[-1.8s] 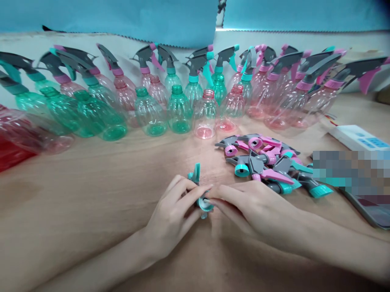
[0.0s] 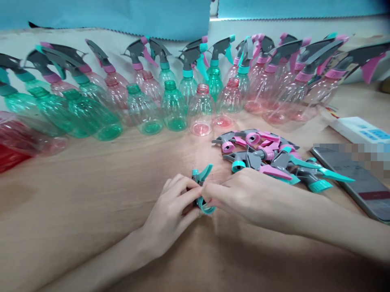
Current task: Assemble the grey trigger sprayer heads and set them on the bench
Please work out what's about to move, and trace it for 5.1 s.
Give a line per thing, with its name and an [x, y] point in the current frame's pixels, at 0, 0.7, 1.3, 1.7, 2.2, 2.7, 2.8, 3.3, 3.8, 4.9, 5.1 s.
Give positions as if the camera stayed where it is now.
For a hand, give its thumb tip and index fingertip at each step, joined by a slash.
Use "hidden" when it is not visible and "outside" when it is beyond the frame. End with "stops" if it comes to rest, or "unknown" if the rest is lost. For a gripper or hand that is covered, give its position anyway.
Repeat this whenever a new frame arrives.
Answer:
grey and teal trigger sprayer head: [202, 195] [199, 191] [199, 193] [200, 195] [198, 193] [200, 194] [198, 193] [198, 197] [202, 199] [226, 179] [260, 126]
left hand: [204, 204]/[207, 203] [205, 199]/[207, 188] [206, 204]/[207, 188] [206, 204]/[209, 189] [205, 204]/[207, 189] [205, 203]/[207, 193] [205, 203]/[205, 190] [205, 204]/[206, 191] [206, 208]/[214, 194] [235, 214]/[226, 190] [237, 209]/[236, 194]
right hand: [223, 196]/[222, 206] [214, 195]/[222, 211] [215, 198]/[211, 206] [218, 198]/[216, 206] [212, 200]/[209, 202] [210, 199]/[211, 204] [214, 196]/[219, 204] [212, 204]/[223, 216] [220, 203]/[218, 212] [250, 201]/[244, 188] [294, 141]/[297, 129]

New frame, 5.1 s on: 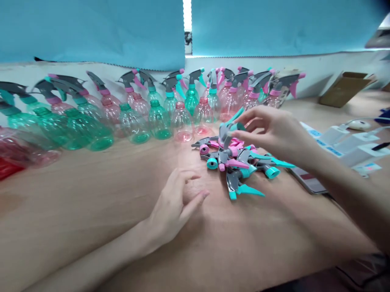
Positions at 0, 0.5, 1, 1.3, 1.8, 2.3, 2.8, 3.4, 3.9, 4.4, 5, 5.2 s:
grey and teal trigger sprayer head: [227, 132] [239, 144] [235, 147] stops
grey and teal trigger sprayer head: [234, 182] [234, 182] [234, 183] [222, 192] [184, 225] [166, 200] [170, 202] [173, 190] [164, 189] [158, 195] [165, 190] [168, 191]
left hand: [203, 191]/[201, 179] [207, 183]/[211, 175] [231, 183]/[223, 174] [222, 188]/[220, 184] [190, 207]/[179, 199] [175, 205]/[171, 187] [178, 204]/[176, 189] [179, 193]/[176, 175] [175, 192]/[168, 183] [170, 195]/[172, 190] [174, 199]/[177, 170] [179, 200]/[177, 171]
right hand: [233, 137]/[237, 130] [240, 148]/[245, 147] [241, 188]/[252, 188] [231, 208]/[237, 206] [204, 217]/[193, 213] [204, 184]/[201, 169] [209, 179]/[209, 171] [187, 179]/[192, 184] [180, 190]/[182, 202] [168, 198]/[165, 208] [171, 193]/[172, 200] [182, 194]/[189, 206]

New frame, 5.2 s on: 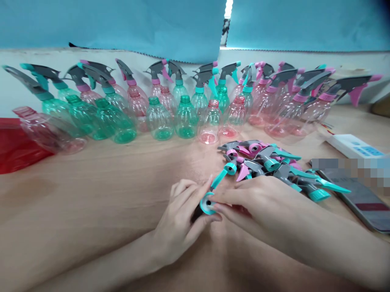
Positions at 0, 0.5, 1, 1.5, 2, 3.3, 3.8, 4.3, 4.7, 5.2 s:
left hand: [216, 214]/[216, 181] [218, 217]/[213, 192] [218, 215]/[214, 191] [214, 212]/[214, 198] [208, 210]/[210, 208] [216, 213]/[216, 200] [218, 221]/[213, 196] [220, 223]/[214, 198] [219, 225]/[216, 201] [215, 221]/[210, 205]
right hand: [222, 209]/[229, 224] [219, 208]/[216, 222] [219, 209]/[217, 207] [217, 212]/[211, 204] [218, 209]/[212, 210] [219, 206]/[222, 219] [217, 207]/[217, 217] [220, 205]/[213, 219] [218, 210]/[212, 219] [212, 212]/[210, 215]

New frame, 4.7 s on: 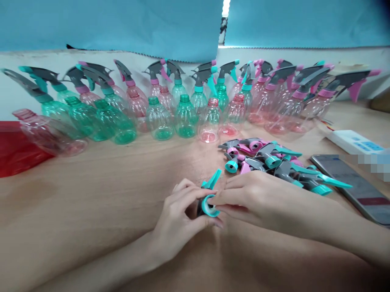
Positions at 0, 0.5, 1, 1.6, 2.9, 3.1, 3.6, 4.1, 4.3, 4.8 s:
grey and teal trigger sprayer head: [207, 202] [205, 203] [188, 213] [147, 218] [110, 180] stops
grey and teal trigger sprayer head: [232, 165] [232, 165] [232, 165] [232, 165] [231, 163] [224, 159] [208, 208] [193, 202] [193, 208] [193, 208]
left hand: [222, 223]/[218, 199] [218, 219]/[212, 202] [209, 238]/[200, 213] [159, 236]/[156, 216] [241, 168]/[237, 158] [230, 165]/[231, 147] [221, 217]/[215, 195] [204, 209]/[199, 190] [202, 210]/[196, 194] [203, 211]/[195, 192]
right hand: [221, 208]/[215, 217] [214, 210]/[213, 213] [209, 232]/[217, 227] [159, 239]/[162, 237] [279, 176]/[274, 178] [272, 176]/[265, 175] [222, 210]/[217, 194] [210, 192]/[214, 185] [212, 210]/[216, 218] [207, 213]/[209, 227]

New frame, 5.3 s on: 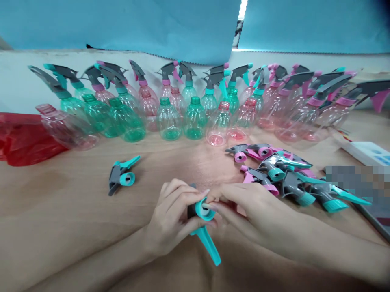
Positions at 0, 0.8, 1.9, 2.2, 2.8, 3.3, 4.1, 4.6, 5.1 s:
grey and teal trigger sprayer head: [202, 213] [201, 207] [208, 213] [208, 213] [211, 219] [210, 217] [211, 215] [212, 218] [209, 222]
left hand: [213, 220]/[206, 197] [216, 223]/[212, 193] [218, 230]/[212, 204] [220, 232]/[214, 207] [222, 232]/[217, 208] [221, 229]/[217, 203] stops
right hand: [215, 207]/[208, 212] [221, 204]/[210, 217] [220, 208]/[217, 218] [222, 215]/[229, 218] [224, 218]/[227, 221] [224, 213]/[223, 223] [228, 218]/[221, 233] [228, 220]/[228, 237] [222, 219]/[223, 223]

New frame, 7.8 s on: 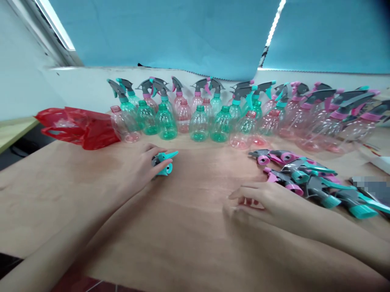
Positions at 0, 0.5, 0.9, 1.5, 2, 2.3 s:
grey and teal trigger sprayer head: [297, 169] [297, 169] [297, 169] [295, 168] [296, 169] [278, 164]
grey and teal trigger sprayer head: [154, 165] [149, 171] [154, 172] [164, 175] stops
left hand: [171, 159]/[167, 152] [156, 173]/[156, 168] unknown
right hand: [238, 208]/[232, 206] [253, 209]/[246, 208] [271, 211]/[261, 208] [337, 205]/[321, 201] [340, 199]/[325, 194] [307, 195]/[305, 194]

